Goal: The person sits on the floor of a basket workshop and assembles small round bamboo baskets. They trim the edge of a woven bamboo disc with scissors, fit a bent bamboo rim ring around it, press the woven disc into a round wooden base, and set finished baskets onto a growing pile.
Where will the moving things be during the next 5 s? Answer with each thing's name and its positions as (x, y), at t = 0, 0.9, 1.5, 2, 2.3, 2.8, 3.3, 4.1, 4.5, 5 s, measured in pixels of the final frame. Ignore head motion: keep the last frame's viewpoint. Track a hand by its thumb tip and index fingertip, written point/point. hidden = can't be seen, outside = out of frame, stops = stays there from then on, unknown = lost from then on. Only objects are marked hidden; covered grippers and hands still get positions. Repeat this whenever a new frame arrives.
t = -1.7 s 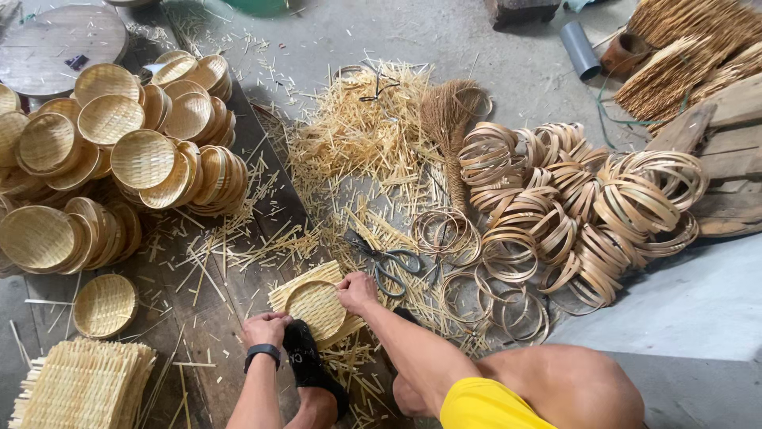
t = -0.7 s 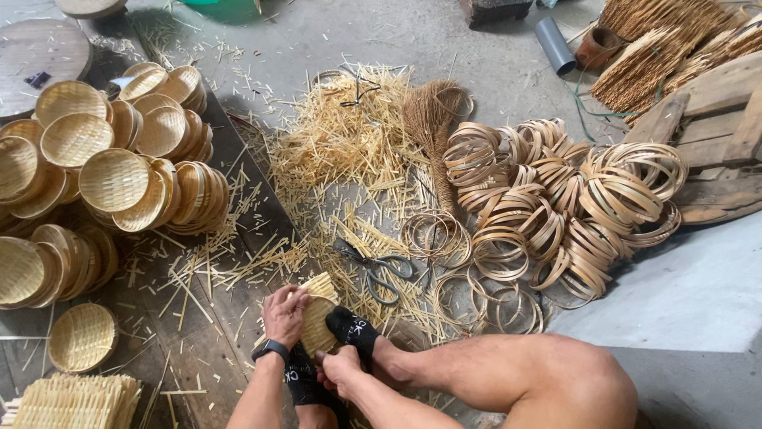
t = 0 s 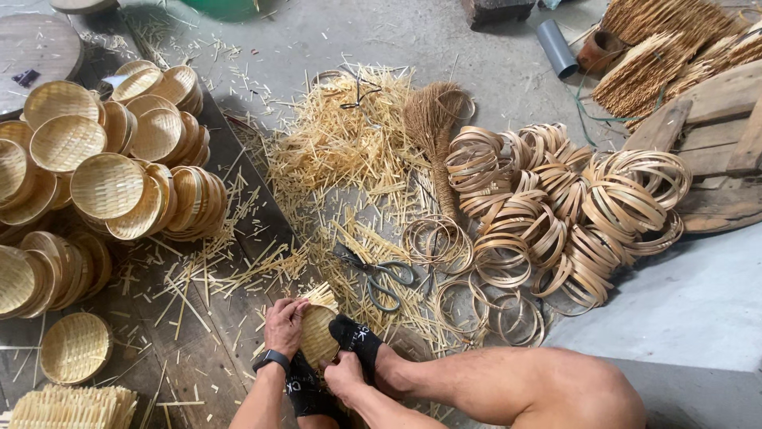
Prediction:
large metal scissors: (371, 273) (371, 273) (366, 273) (364, 272) (374, 281) (360, 289) (357, 278) (354, 285) stops
round wooden mold with handle: hidden hidden (299, 329) (304, 312) (303, 318) (309, 312) (311, 304) (311, 314) stops
woven bamboo basket mat: (316, 329) (313, 329) (299, 317) (299, 299) (299, 305) (302, 298) (303, 297) (305, 306) stops
left hand: (305, 300)/(307, 295) (315, 308)/(304, 295) (314, 350)/(305, 342) (325, 323)/(300, 297) (323, 329)/(290, 304) (325, 326)/(295, 300) (312, 325)/(298, 292) (324, 328)/(323, 304) (327, 332)/(311, 306) (326, 330)/(292, 306)
right hand: (316, 359)/(323, 357) (319, 287)/(329, 287) (383, 287)/(388, 270) (380, 295)/(382, 269) (385, 308)/(387, 293) (374, 288)/(379, 280) (371, 278)/(377, 266) (366, 285)/(368, 274) stops

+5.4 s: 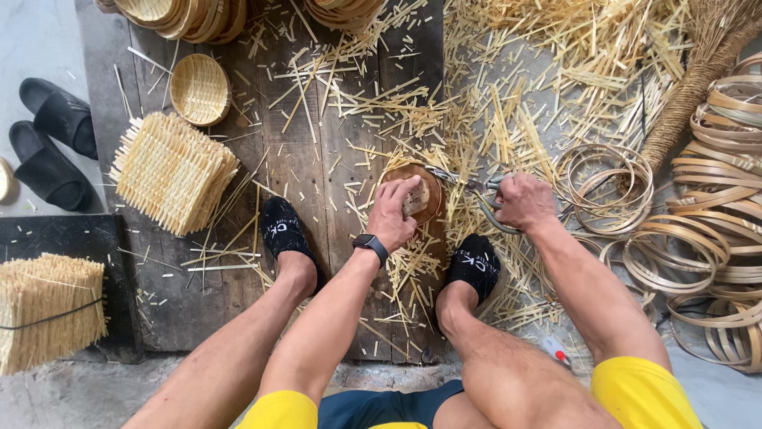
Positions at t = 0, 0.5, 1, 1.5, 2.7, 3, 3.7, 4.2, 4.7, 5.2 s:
large metal scissors: (474, 186) (470, 186) (467, 182) (465, 184) (507, 158) stops
round wooden mold with handle: (414, 194) (406, 194) (411, 192) (409, 193) (423, 204) (414, 184) (418, 185) (430, 193) (454, 189) (423, 187)
woven bamboo basket mat: (413, 185) (407, 184) (412, 184) (410, 187) (419, 209) (410, 193) (398, 185) (413, 187) (362, 158) outside
bamboo rim ring: hidden hidden hidden hidden (423, 208) (414, 189) (403, 181) (383, 169) (363, 157) hidden
left hand: (406, 218)/(415, 179) (425, 215)/(422, 187) (423, 215)/(427, 193) (416, 219)/(422, 192) (410, 169)/(410, 167) (392, 189)/(400, 186) (393, 185)/(395, 176) (409, 166)/(409, 163) (327, 104)/(345, 123) (397, 169)/(406, 179)
right hand: (492, 196)/(506, 191) (481, 197)/(499, 184) (473, 200)/(502, 181) (469, 200)/(497, 181) (440, 183)/(441, 187) (440, 189)/(436, 193) (481, 164)/(473, 162) (426, 186)/(432, 187) (475, 186)/(458, 180) (449, 184)/(434, 168)

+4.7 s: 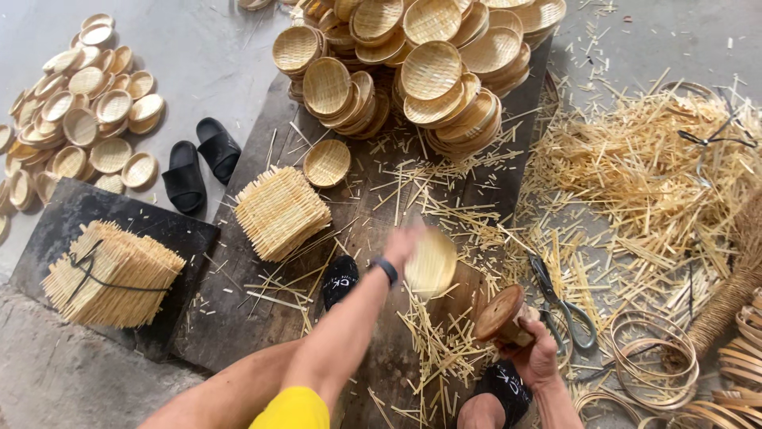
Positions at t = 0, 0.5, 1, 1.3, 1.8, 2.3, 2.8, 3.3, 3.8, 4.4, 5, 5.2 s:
round wooden mold with handle: (504, 317) (475, 305) (453, 300) (454, 301) (452, 300) hidden hidden hidden hidden hidden hidden hidden
woven bamboo basket mat: (430, 262) (427, 3) stops
woven bamboo basket mat: (280, 210) (280, 210) (280, 210) (282, 208) (295, 213) (458, 308) (459, 306) (462, 308) (465, 317) stops
bamboo rim ring: hidden hidden hidden hidden hidden hidden hidden hidden (607, 417) (696, 353) (546, 279) (525, 272)
left hand: (418, 213)/(423, 230) (455, 282)/(458, 293) (357, 238)/(355, 223) (290, 233)/(287, 219) (292, 188)/(291, 193) (447, 338)/(441, 312) (427, 292)/(422, 287) (425, 288)/(412, 274) (396, 266)/(372, 254) (423, 259)/(412, 243) (475, 261)/(501, 264) (479, 268)/(499, 267)
right hand: (525, 321)/(507, 310) (503, 310)/(490, 292) (475, 314)/(474, 311) (481, 321)/(474, 329) (500, 320)/(488, 324) (477, 312)/(481, 309) (480, 307)/(487, 304) (556, 323)/(579, 321) (603, 397)/(628, 381) (716, 365)/(711, 364) (617, 295)/(594, 284) (576, 306)/(597, 281)

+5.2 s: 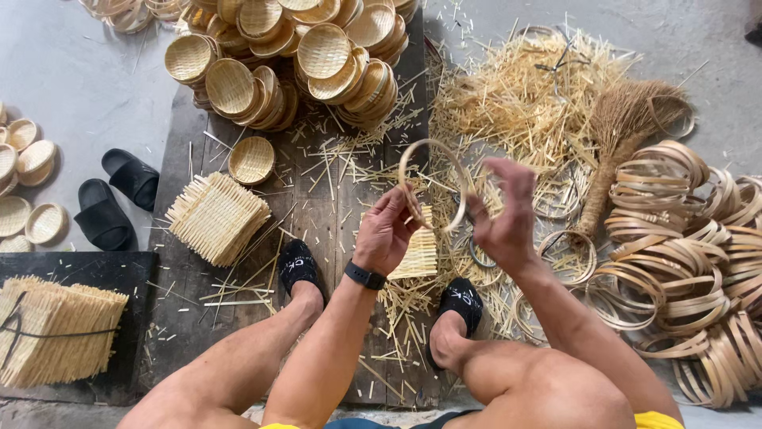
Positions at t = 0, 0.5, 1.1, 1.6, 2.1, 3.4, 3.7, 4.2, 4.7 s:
bamboo rim ring: (432, 186) (431, 257) (422, 206) (407, 206) (396, 209) (398, 249) stops
left hand: (397, 193)/(413, 189) (397, 177)/(410, 226) (364, 169)/(387, 187) (368, 164)/(364, 189) (360, 176)/(358, 194) (373, 245)/(370, 236) (378, 246)/(372, 239) (377, 245)/(371, 243) (389, 232)/(386, 221)
right hand: (469, 192)/(476, 167) (421, 227)/(414, 214) (451, 169)/(436, 179) (442, 159)/(431, 190) (431, 179)/(424, 197) (422, 234)/(424, 230) (423, 234)/(424, 232) (421, 242)/(423, 238) (416, 240)/(420, 248)

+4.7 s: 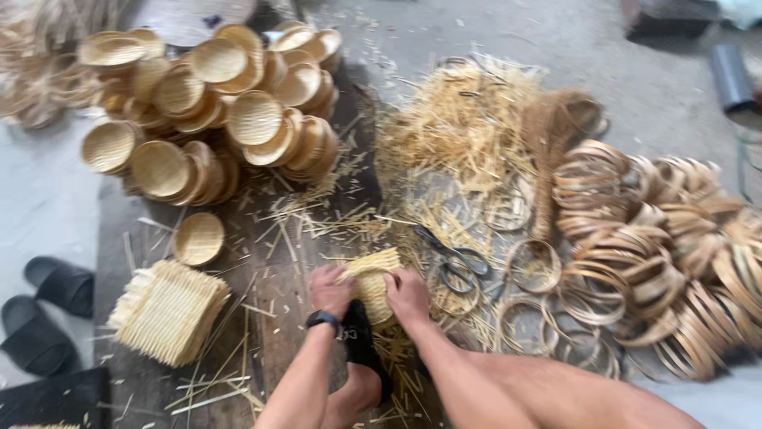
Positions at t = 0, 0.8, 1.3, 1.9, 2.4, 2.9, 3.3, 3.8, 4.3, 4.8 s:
large metal scissors: (450, 255) (450, 255) (450, 255) (450, 255) (450, 255) (441, 252) (446, 262) (451, 285) (423, 283) (419, 274)
round wooden mold with handle: hidden hidden hidden hidden (379, 271) (365, 295) (362, 294) (368, 286) (369, 285) (375, 284)
woven bamboo basket mat: (373, 284) (374, 282) (369, 285) (370, 285) (373, 257) (362, 282) (360, 282) (367, 272) (370, 273) (373, 275)
left hand: (354, 276)/(349, 266) (369, 256)/(367, 257) (370, 255)/(369, 258) (358, 249)/(361, 267) (374, 265)/(365, 259) (380, 308)/(358, 285) (380, 295)/(374, 283) (384, 301)/(364, 275) (388, 298)/(361, 280) (388, 299)/(368, 274)
right hand: (382, 279)/(388, 286) (388, 291)/(391, 303) (381, 265)/(395, 277) (379, 262)/(389, 269) (484, 212)/(497, 208) (443, 274)/(452, 256) (452, 285)/(463, 262) (447, 300)/(463, 289) (433, 300)/(449, 276) (439, 275)/(452, 269)

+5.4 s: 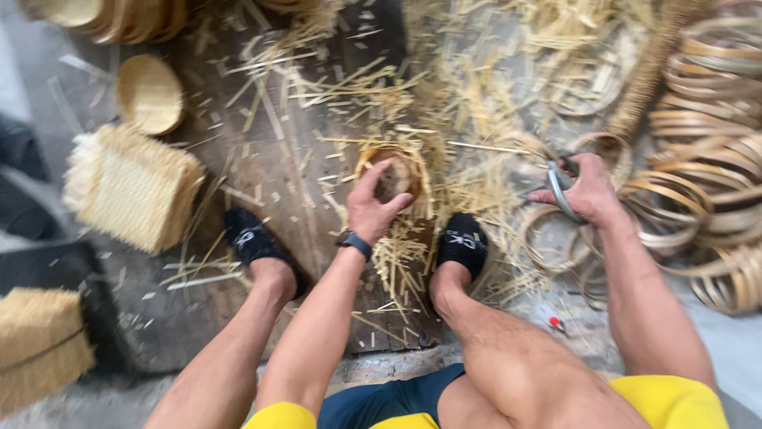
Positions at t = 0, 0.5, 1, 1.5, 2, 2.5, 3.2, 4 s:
large metal scissors: (557, 176) (558, 166) (632, 148) (567, 197) (449, 158) (446, 156) (461, 173) (459, 162)
left hand: (407, 196)/(386, 162) (499, 196)/(485, 141) (538, 211)/(547, 197) (406, 191)/(373, 149) (384, 188)/(391, 145) (401, 191)/(391, 153) (404, 194)/(389, 157) (416, 194)/(396, 159)
right hand: (525, 199)/(559, 171) (532, 214)/(587, 180) (603, 183)/(611, 172) (543, 178)/(560, 182) (465, 172)/(482, 163) (474, 164)/(482, 154) (467, 188)/(492, 177) (466, 170)/(490, 163)

